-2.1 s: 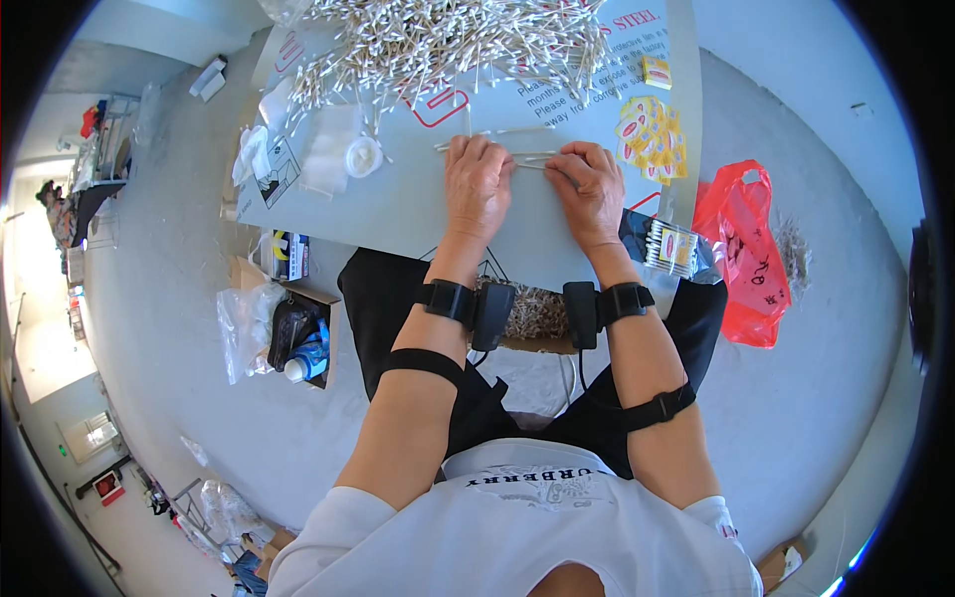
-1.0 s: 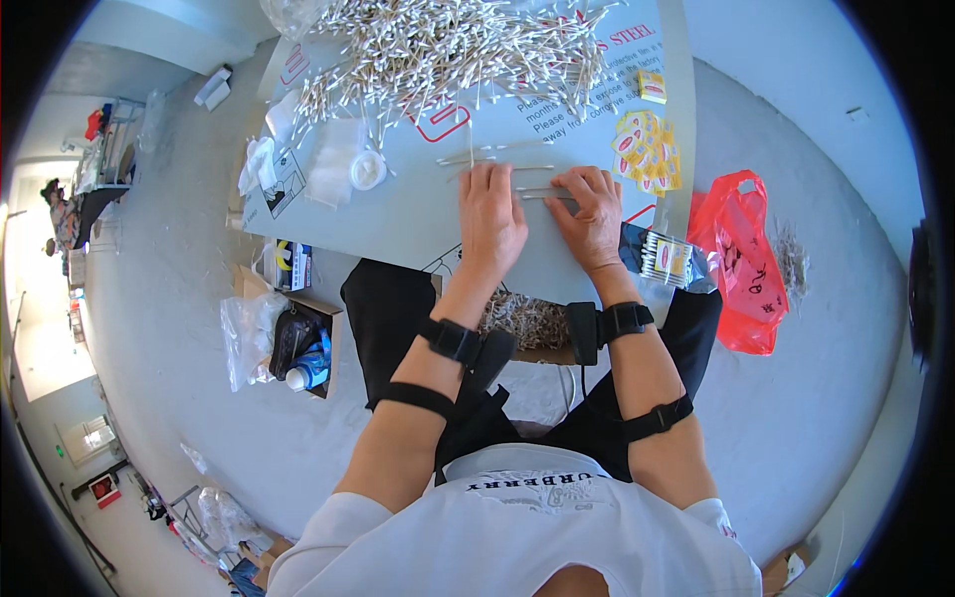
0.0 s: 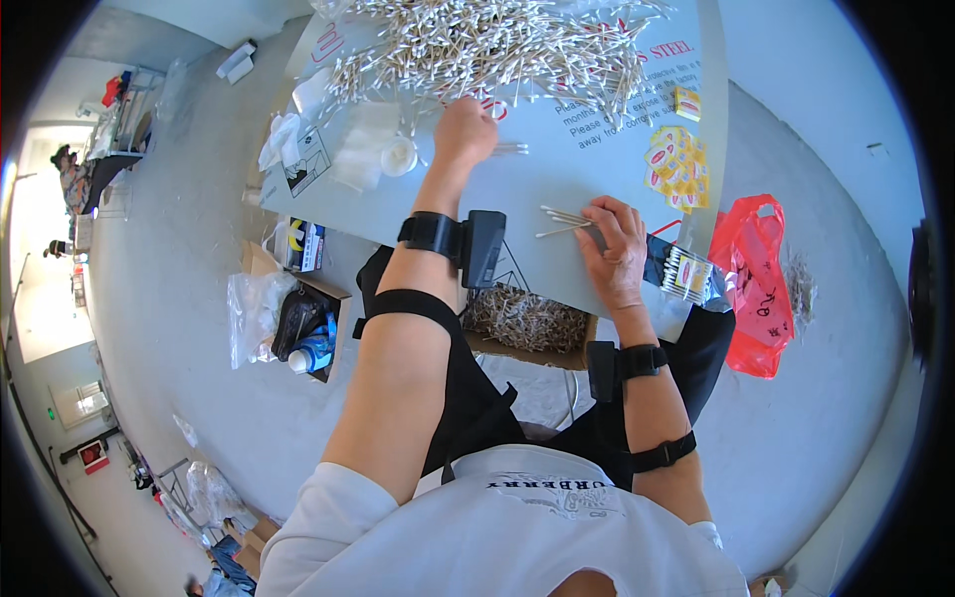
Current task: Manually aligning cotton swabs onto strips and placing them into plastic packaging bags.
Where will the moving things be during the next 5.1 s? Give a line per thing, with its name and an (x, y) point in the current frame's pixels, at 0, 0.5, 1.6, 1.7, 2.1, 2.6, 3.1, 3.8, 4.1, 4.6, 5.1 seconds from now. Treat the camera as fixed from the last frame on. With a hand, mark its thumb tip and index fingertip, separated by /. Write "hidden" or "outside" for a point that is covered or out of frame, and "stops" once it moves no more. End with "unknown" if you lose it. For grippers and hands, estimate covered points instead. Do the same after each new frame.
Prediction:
bunch of cotton swabs: (567, 221) (571, 219) (569, 218) (573, 215) (570, 215) (565, 217) (568, 215) (577, 215) (577, 214) (573, 215) (587, 215)
left hand: (486, 122)/(482, 122) (534, 164)/(533, 160) (536, 272)/(535, 267) (540, 249)/(540, 241) (575, 124)/(582, 115) (566, 150)/(565, 139) (554, 171)/(554, 171) (562, 178)/(562, 174) (560, 186)/(560, 181) (529, 203)/(525, 199) (573, 180)/(573, 177)
right hand: (583, 234)/(589, 215) (585, 235)/(597, 212) (583, 233)/(591, 202) (582, 234)/(591, 203) (578, 235)/(588, 206) (577, 235)/(587, 204) (585, 234)/(597, 204) (588, 232)/(601, 206) (588, 231)/(600, 207) (589, 230)/(600, 206) (592, 226)/(608, 197)

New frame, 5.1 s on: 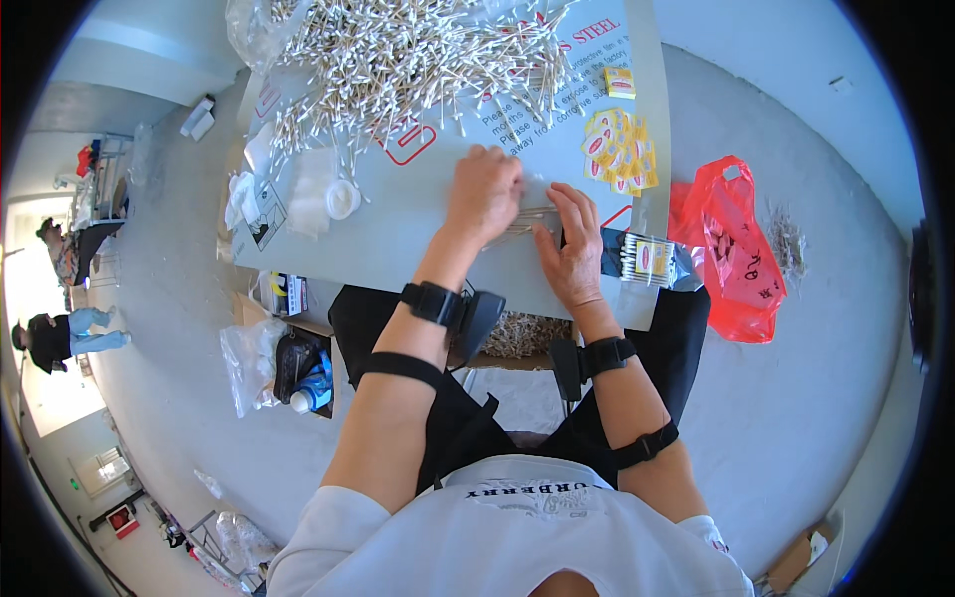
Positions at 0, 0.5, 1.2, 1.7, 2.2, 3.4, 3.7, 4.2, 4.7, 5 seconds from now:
bunch of cotton swabs: (533, 219) (526, 231) (517, 243) (524, 244) (520, 242) (536, 234) (541, 231) (553, 225) (548, 228) (548, 241)
left hand: (515, 186)/(514, 183) (499, 128)/(507, 124) (466, 129)/(455, 133) (450, 123)/(438, 122) (479, 152)/(477, 149) (495, 197)/(480, 169) (510, 195)/(496, 165) (577, 258)/(543, 190) (536, 233)/(531, 188) (558, 285)/(545, 216)
right hand: (541, 228)/(551, 197) (525, 249)/(538, 206) (532, 257)/(537, 223) (536, 256)/(539, 225) (534, 255)/(539, 225) (570, 182)/(572, 160) (587, 192)/(579, 170) (610, 214)/(598, 195) (565, 271)/(571, 243) (578, 261)/(584, 240)

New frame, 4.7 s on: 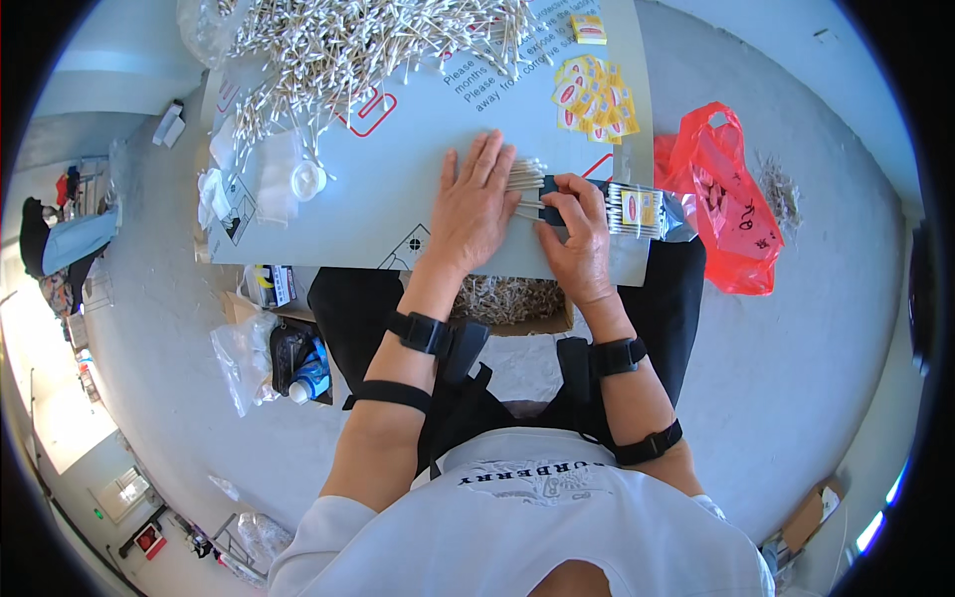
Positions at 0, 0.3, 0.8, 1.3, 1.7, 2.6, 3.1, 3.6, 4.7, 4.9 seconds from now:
bunch of cotton swabs: (524, 185) (525, 199) (516, 197) (518, 194) (522, 195) (535, 190) (572, 195) (607, 202) (612, 205) hidden
left hand: (512, 192)/(503, 146) (540, 245)/(519, 174) (458, 162)/(445, 129) (443, 159)/(453, 129) (494, 215)/(461, 159) (550, 228)/(523, 163) unknown
right hand: (547, 230)/(550, 199) (559, 217)/(563, 194) (582, 175)/(576, 145) (573, 167)/(566, 141) (574, 231)/(585, 183) (624, 215)/(645, 174) unknown

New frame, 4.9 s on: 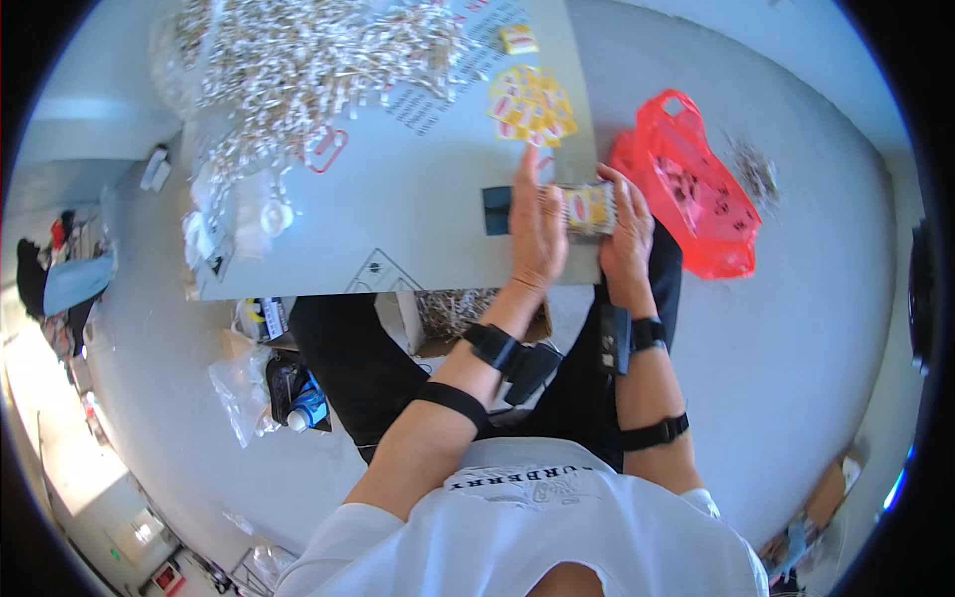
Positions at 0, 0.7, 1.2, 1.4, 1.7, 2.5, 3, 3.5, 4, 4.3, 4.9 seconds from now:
loose clump of cotton swabs: hidden hidden hidden hidden hidden (385, 99) (402, 110) stops
left hand: (560, 189)/(535, 148) (584, 190)/(564, 151) (416, 138)/(406, 119) (450, 88)/(446, 63) (464, 121)/(455, 90) (393, 94)/(375, 60) (423, 161)/(415, 125) (381, 174)/(385, 142) (385, 196)/(385, 168) (420, 224)/(414, 209) (428, 260)/(423, 255)
right hand: (622, 182)/(608, 168) (625, 183)/(612, 178) (645, 181)/(658, 167) (540, 175)/(539, 155) (489, 132)/(492, 110) (477, 281)/(430, 258) (435, 110)/(439, 71) (470, 175)/(454, 146) (466, 227)/(463, 204) (463, 226)/(460, 211) (488, 230)/(484, 216)

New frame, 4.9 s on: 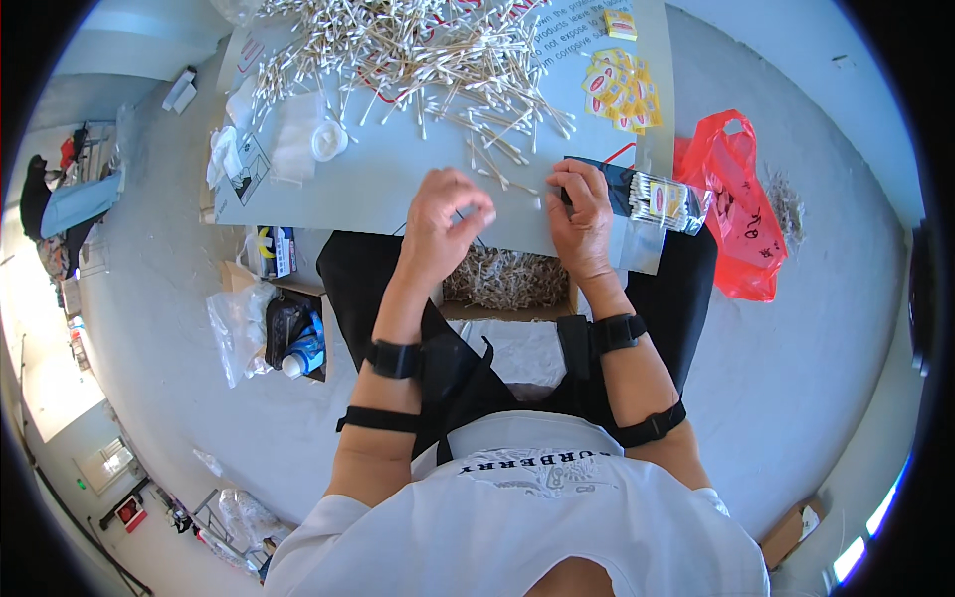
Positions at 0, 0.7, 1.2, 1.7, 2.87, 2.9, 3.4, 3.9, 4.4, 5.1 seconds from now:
bunch of cotton swabs: hidden hidden (519, 200) (523, 186) (539, 204) stops
left hand: (488, 217)/(485, 211) (493, 242)/(496, 236) (470, 183)/(479, 165) (512, 137)/(505, 133) (510, 186)/(522, 178) (508, 188)/(521, 180) (445, 143)/(455, 131) (509, 170)/(507, 163) (524, 178)/(526, 161) (516, 183)/(530, 159)
right hand: (552, 199)/(553, 184) (560, 195)/(557, 185) (523, 221)/(536, 189) (548, 195)/(552, 187) (555, 209)/(555, 200) (555, 210)/(556, 201) (534, 218)/(533, 187) (538, 213)/(540, 205) (538, 217)/(541, 204) (543, 218)/(548, 202)

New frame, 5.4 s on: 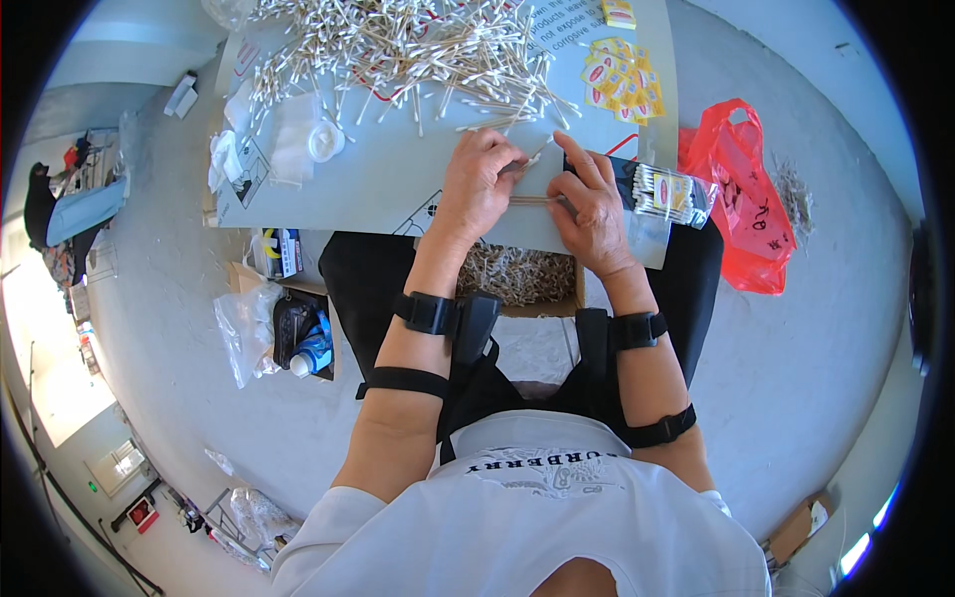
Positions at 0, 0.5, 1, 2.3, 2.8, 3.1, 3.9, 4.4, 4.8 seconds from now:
bunch of cotton swabs: (531, 200) (542, 194) (542, 192) (523, 192) (524, 189) (532, 189) (523, 190) (527, 189) (516, 184)
left hand: (515, 176)/(522, 159) (522, 176)/(524, 167) (532, 174)/(529, 159) (495, 150)/(495, 144) (479, 137)/(478, 125) (506, 154)/(510, 143) (496, 125)/(493, 113) (519, 160)/(527, 145) (511, 91)/(523, 72)
right hand: (558, 201)/(560, 192) (556, 208)/(564, 191) (557, 202)/(555, 179) (541, 209)/(543, 172) (539, 210)/(542, 171) (541, 210)/(546, 173) (538, 212)/(545, 174) (531, 210)/(536, 160) (530, 204)/(531, 160)

